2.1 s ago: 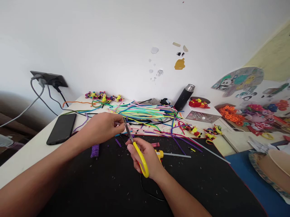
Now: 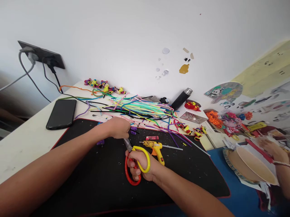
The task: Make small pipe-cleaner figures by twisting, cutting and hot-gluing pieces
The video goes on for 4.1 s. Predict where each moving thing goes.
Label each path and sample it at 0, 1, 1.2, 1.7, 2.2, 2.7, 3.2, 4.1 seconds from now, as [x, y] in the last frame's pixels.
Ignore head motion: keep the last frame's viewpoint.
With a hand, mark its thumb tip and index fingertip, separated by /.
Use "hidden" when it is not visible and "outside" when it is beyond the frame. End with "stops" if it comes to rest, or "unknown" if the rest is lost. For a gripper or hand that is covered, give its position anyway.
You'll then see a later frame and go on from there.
scissors with red and yellow handles: [131, 151] [131, 151] [130, 152] [132, 150] [151, 132] [158, 131] [159, 132] [173, 137]
pale pink pipe cleaner length: hidden hidden hidden [123, 121] [126, 133] [128, 137] [129, 138] [146, 130]
left hand: [126, 135]/[123, 135] [125, 136]/[123, 136] [126, 136]/[123, 137] [124, 124]/[121, 128] [124, 137]/[124, 137] [125, 140]/[126, 139] [125, 140]/[126, 140] [145, 131]/[145, 132]
right hand: [129, 159]/[126, 155] [127, 160]/[125, 156] [127, 161]/[125, 157] [129, 155]/[126, 154] [149, 131]/[144, 135] [157, 130]/[152, 133] [158, 131]/[153, 134] [173, 135]/[168, 137]

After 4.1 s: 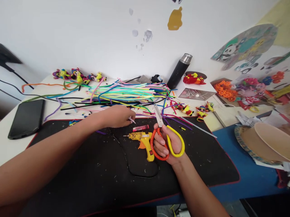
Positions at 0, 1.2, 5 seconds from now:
scissors with red and yellow handles: [161, 127] [161, 128] [157, 133]
pale pink pipe cleaner length: [132, 121] [133, 122] [91, 159]
left hand: [131, 122]/[132, 123] [131, 121]/[132, 122] [55, 136]/[85, 124]
right hand: [161, 125]/[155, 128] [160, 126]/[154, 130] [157, 131]/[148, 135]

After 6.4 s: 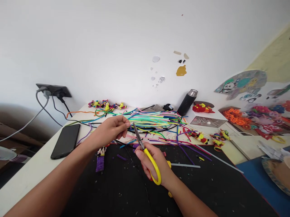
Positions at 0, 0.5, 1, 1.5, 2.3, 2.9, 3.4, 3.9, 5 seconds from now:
scissors with red and yellow handles: [144, 149] [145, 150] [145, 152] [143, 155] [146, 157] [141, 161] [145, 158] [142, 160] [143, 160]
pale pink pipe cleaner length: [129, 124] [130, 125] [131, 126] [129, 129] [132, 131] [130, 130] stops
left hand: [133, 124]/[128, 129] [135, 124]/[129, 129] [136, 126]/[130, 131] [126, 129]/[123, 132] [132, 134]/[128, 140] [133, 132]/[127, 135] [129, 130]/[125, 136] [127, 128]/[123, 132] [131, 130]/[124, 136]
right hand: [135, 149]/[136, 153] [136, 151]/[137, 154] [134, 153]/[138, 156] [134, 158]/[136, 160] [135, 158]/[138, 161] [132, 167]/[135, 169] [135, 160]/[137, 162] [132, 164]/[135, 165] [133, 164]/[135, 164]

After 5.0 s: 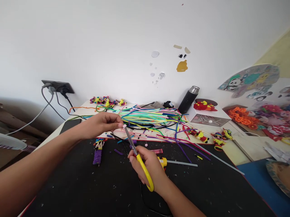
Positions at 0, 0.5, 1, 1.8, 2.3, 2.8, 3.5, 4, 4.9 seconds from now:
left hand: [125, 125]/[120, 131] [121, 124]/[117, 126] [130, 128]/[122, 130] [126, 130]/[123, 136] [123, 128]/[121, 133] [131, 121]/[123, 128] [127, 130]/[125, 134] [131, 125]/[126, 128] [129, 130]/[126, 134]

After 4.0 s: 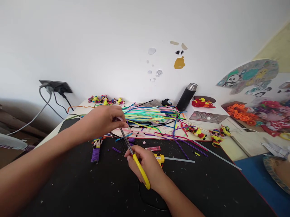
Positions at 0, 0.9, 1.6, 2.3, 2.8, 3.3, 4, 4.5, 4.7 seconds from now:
pale pink pipe cleaner length: [121, 122] [122, 128] [121, 129] [114, 127] [113, 130] [115, 129] [116, 128] [112, 127] [113, 126]
left hand: [128, 123]/[122, 126] [125, 128]/[123, 131] [126, 127]/[122, 133] [117, 130]/[118, 127] [119, 133]/[117, 135] [115, 130]/[115, 132] [122, 125]/[122, 119] [109, 124]/[108, 121] [113, 136]/[120, 128]
right hand: [126, 160]/[125, 160] [124, 156]/[127, 156] [130, 159]/[126, 156] [130, 160]/[125, 155] [129, 160]/[124, 158] [124, 161]/[124, 161] [121, 164]/[123, 162] stops

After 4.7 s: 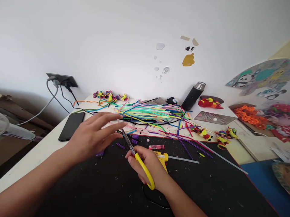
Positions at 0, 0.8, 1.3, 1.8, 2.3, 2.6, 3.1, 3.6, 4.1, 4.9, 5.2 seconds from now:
scissors with red and yellow handles: [135, 155] [134, 154] [127, 168] [122, 179] [120, 181] [126, 205] [118, 183] [114, 181] stops
pale pink pipe cleaner length: [119, 122] [121, 127] [100, 141] [92, 146] [91, 147] [78, 128] [118, 127] [135, 132] [137, 127] [141, 131] [142, 131]
left hand: [119, 132]/[126, 125] [121, 129]/[125, 123] [105, 145]/[105, 149] [93, 155]/[97, 156] [93, 157]/[96, 157] [87, 136]/[88, 137] [118, 130]/[124, 127] [133, 127]/[137, 121] [139, 126]/[142, 120] [143, 129]/[145, 126] [143, 131]/[146, 125]
right hand: [125, 160]/[126, 159] [126, 160]/[127, 158] [112, 184]/[116, 174] [112, 199]/[113, 193] [104, 205]/[112, 193] outside [115, 201]/[121, 183] [136, 134]/[135, 138] [137, 127]/[136, 127] [143, 131]/[143, 134] [144, 131]/[143, 135]

